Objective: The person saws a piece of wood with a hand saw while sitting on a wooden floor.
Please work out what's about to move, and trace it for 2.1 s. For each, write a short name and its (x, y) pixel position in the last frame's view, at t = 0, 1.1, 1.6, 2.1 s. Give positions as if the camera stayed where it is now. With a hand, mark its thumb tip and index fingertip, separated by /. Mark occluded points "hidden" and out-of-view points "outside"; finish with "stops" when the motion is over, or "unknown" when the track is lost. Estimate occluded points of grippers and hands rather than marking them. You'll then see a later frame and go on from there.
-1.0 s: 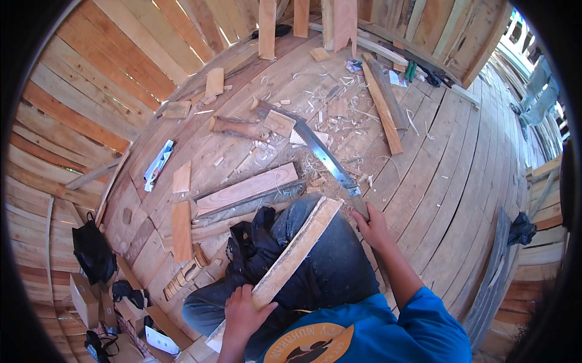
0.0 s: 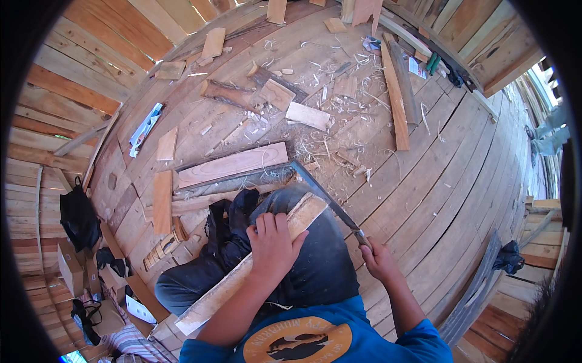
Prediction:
hand saw with long wooden handle: (346, 218) (350, 192) (363, 198) (345, 195)
right hand: (361, 247)/(364, 247) (369, 233)/(366, 246) (369, 232)/(369, 243) (349, 232)/(353, 225)

